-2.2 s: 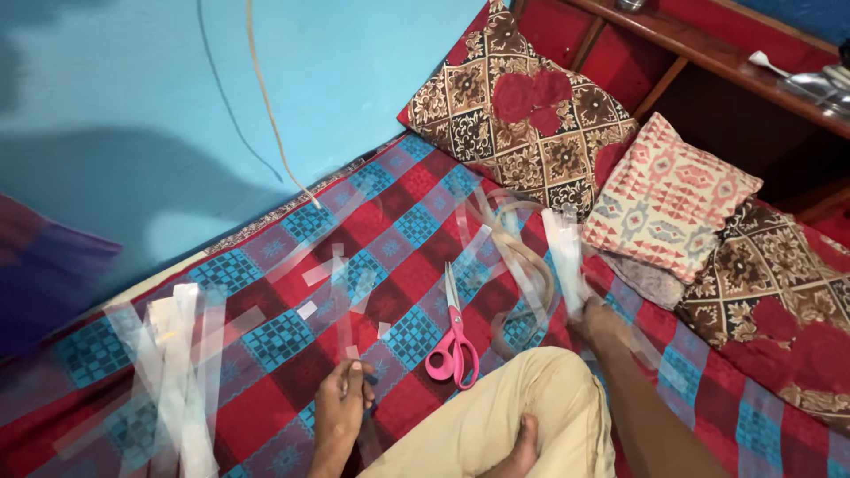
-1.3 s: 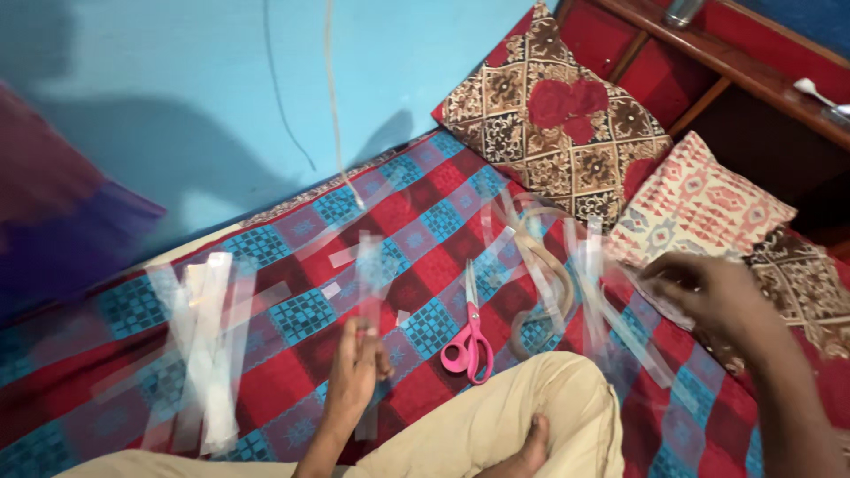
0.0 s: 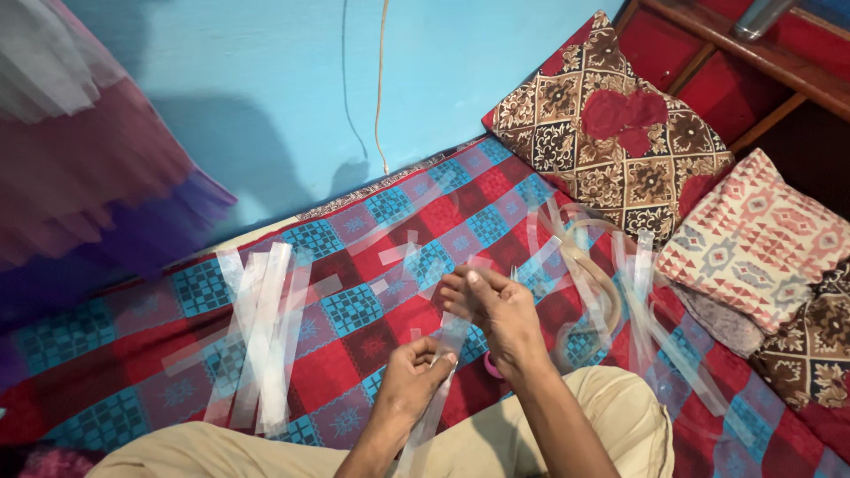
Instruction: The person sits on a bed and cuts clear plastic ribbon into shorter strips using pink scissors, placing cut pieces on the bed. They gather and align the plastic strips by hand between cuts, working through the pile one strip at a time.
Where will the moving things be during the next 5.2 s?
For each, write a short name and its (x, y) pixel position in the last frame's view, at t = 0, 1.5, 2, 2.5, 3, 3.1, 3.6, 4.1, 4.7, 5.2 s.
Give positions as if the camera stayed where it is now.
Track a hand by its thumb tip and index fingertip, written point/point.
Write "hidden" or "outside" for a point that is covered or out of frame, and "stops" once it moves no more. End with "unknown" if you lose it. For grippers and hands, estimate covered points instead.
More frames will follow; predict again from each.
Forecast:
pink-handled scissors: (494, 361) (494, 361) (494, 361) (494, 361) (494, 361) (494, 361) (494, 361) (494, 361) (490, 315) (446, 397)
clear plastic strip: (444, 361) (456, 334) (467, 316) (466, 312) (388, 281) (380, 280) (391, 300) (394, 330) (349, 357) (339, 361)
clear plastic strip: (450, 348) (458, 327) (466, 316) (465, 312) (388, 281) (380, 280) (391, 300) (394, 330) (352, 356) (342, 359)
left hand: (453, 359)/(452, 359) (445, 358)/(471, 369) (450, 362)/(467, 368) (445, 363)/(464, 365) (398, 331)/(417, 327) (395, 330)/(410, 321) (402, 322)/(385, 313) (414, 339)/(409, 337) (404, 340)/(400, 349) (391, 336)/(388, 345)
right hand: (473, 274)/(457, 269) (478, 241)/(469, 221) (490, 226)/(481, 209) (489, 226)/(483, 209) (422, 355)/(412, 362) (418, 353)/(413, 358) (457, 316)/(459, 310) (435, 324)/(435, 314) (486, 340)/(504, 350) (461, 452)/(459, 442)

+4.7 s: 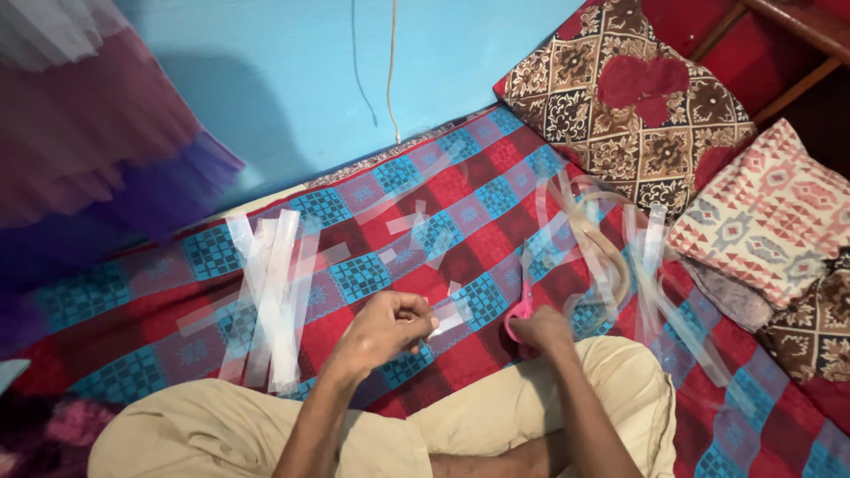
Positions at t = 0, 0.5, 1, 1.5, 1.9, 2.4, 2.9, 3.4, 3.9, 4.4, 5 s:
pink-handled scissors: (526, 300) (490, 390) (469, 367) (467, 363) (465, 357) (502, 293) (503, 301) stops
clear plastic strip: (379, 340) (369, 344) (367, 343) (367, 343) (363, 344) (359, 339) (412, 343) (471, 314) (500, 383) (473, 331) (443, 317)
clear plastic strip: (381, 339) (372, 342) (370, 342) (369, 341) (363, 344) (359, 339) (401, 349) (393, 346) (306, 283) stops
left hand: (436, 324)/(431, 333) (423, 319)/(420, 329) (425, 323)/(417, 334) (425, 322)/(417, 333) (420, 321)/(413, 332) (415, 319)/(413, 328) (423, 339)/(421, 347) (415, 316)/(414, 322) (365, 269)/(343, 245) (475, 343)/(475, 340) (455, 329)/(454, 328)
right hand: (513, 323)/(531, 333) (494, 440)/(489, 428) (468, 410)/(471, 407) (467, 406)/(474, 409) (461, 398)/(471, 404) (484, 331)/(501, 312) (483, 291)/(475, 291) (555, 278)/(546, 271) (581, 381)/(577, 369) (643, 313)/(639, 311) (664, 320)/(688, 318)

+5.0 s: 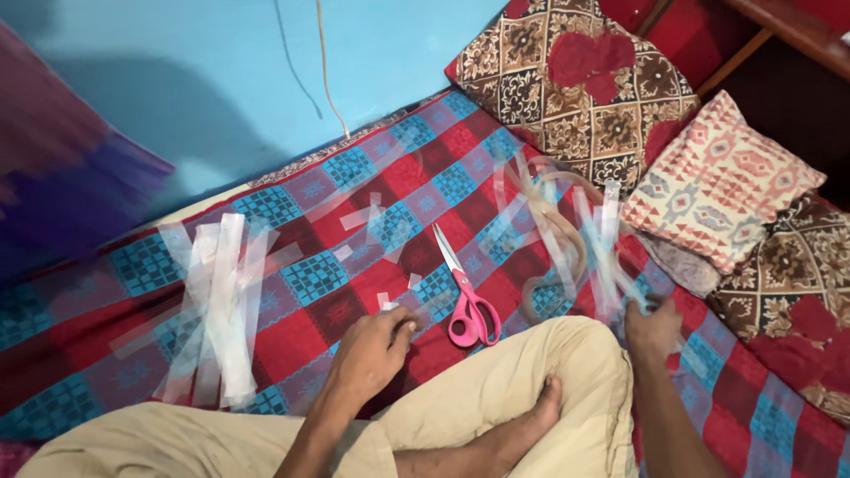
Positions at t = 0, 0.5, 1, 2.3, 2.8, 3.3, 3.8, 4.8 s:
clear plastic strip: (398, 313) (396, 312) (398, 312) (398, 317) (400, 320) (430, 303) (450, 271) (448, 272)
clear plastic strip: hidden (610, 269) (605, 261) (405, 311) (403, 316) (431, 299) (451, 268) (449, 269)
left hand: (411, 324)/(411, 323) (402, 324)/(401, 321) (400, 322)/(399, 321) (403, 297)/(393, 289) (410, 302)/(418, 304) (416, 313)/(444, 326) (433, 334)/(450, 340) (436, 365)/(447, 349)
right hand: (618, 290)/(641, 286) (629, 306)/(638, 288) (604, 294)/(613, 290) (434, 254)/(423, 264) (425, 261)/(425, 264) (451, 237)/(448, 246) (477, 186)/(475, 197) (474, 184)/(473, 184)

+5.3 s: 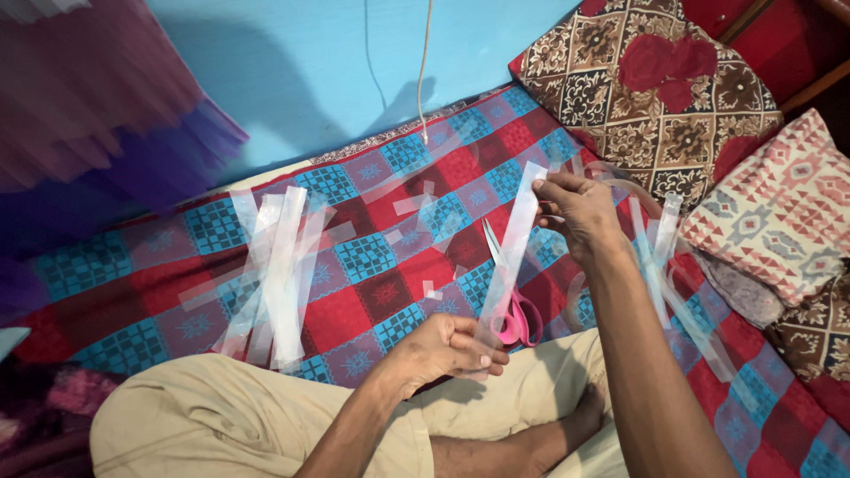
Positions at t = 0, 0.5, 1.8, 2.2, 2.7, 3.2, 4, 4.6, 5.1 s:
pink-handled scissors: (510, 288) (510, 288) (510, 288) (510, 288) (510, 288) (510, 288) (515, 290) (475, 360) (471, 346)
clear plastic strip: (506, 268) (506, 265) (495, 282) (495, 283) (496, 274) (465, 294) (397, 251) (375, 305) (376, 309)
clear plastic strip: (507, 266) (506, 263) (496, 279) (497, 280) (497, 271) (466, 292) (400, 250) (378, 304) (379, 308)
left hand: (488, 362)/(500, 347) (486, 364)/(498, 344) (469, 362)/(476, 352) (469, 363)/(475, 352) (475, 313)/(463, 288) (476, 264)/(476, 269) (445, 243)/(430, 248) (433, 292)/(417, 298) (434, 299)/(426, 302)
right hand: (537, 185)/(535, 184) (536, 185)/(537, 183) (541, 204)/(541, 198) (539, 205)/(539, 201) (532, 219)/(533, 212) (488, 255)/(491, 241) (506, 319)/(528, 315) (582, 379)/(457, 373) (541, 378)/(475, 361)

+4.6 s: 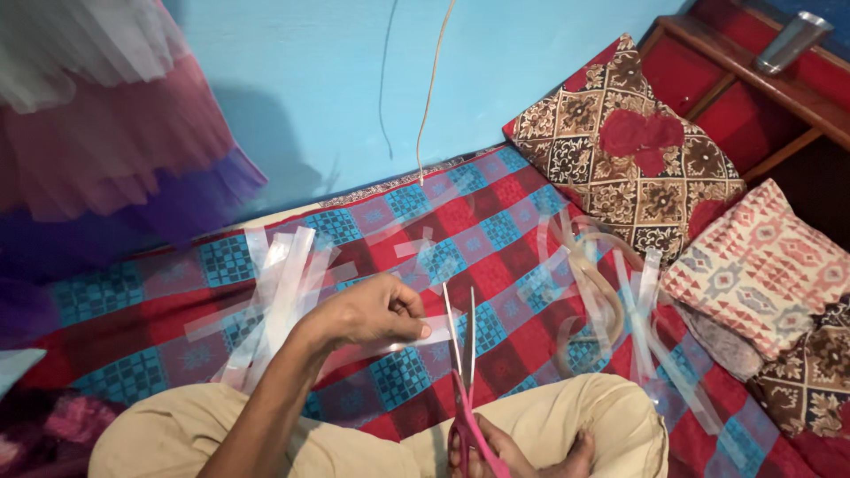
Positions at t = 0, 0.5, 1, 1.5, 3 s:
pink-handled scissors: (465, 405) (461, 391) (456, 397) (515, 340) (545, 333)
clear plastic strip: (372, 345) (372, 349) (368, 353) (340, 348) (436, 376)
clear plastic strip: (375, 344) (375, 348) (371, 352) (343, 347) (495, 384)
left hand: (427, 334)/(411, 340) (427, 341)/(419, 344) (423, 345)/(416, 347) (387, 326)/(377, 331) (434, 386)/(432, 398)
right hand: (567, 427)/(447, 418) (528, 425)/(465, 407) (450, 452)/(453, 438) (501, 365)/(510, 371) (505, 378)/(502, 392)

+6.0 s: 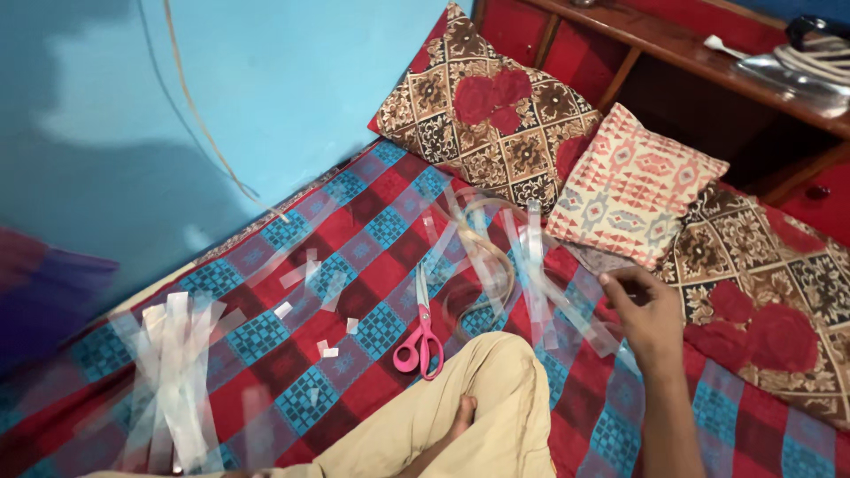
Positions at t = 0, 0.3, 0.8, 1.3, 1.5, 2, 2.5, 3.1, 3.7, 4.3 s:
clear plastic strip: (258, 432) (389, 405) (377, 419) (373, 412) (320, 416) (283, 425) (248, 434) (370, 402) (365, 413) (365, 427)
clear plastic strip: (595, 295) (461, 342) (387, 395) (381, 392) (538, 323) (577, 320) hidden hidden hidden hidden
clear plastic strip: hidden hidden hidden hidden hidden hidden (559, 326) (438, 346) (372, 394) (371, 406)
left hand: (272, 447)/(278, 438) (389, 397)/(392, 395) (378, 420)/(370, 421) (367, 426)/(367, 425) (317, 428)/(316, 424) unknown
right hand: (602, 282)/(602, 280) (481, 313)/(477, 314) (412, 345)/(391, 355) (406, 370)/(403, 370) (544, 305)/(543, 305) (584, 298)/(598, 308) (558, 317)/(566, 315) (459, 306)/(435, 291) (393, 345)/(355, 332) (392, 347)/(351, 343)

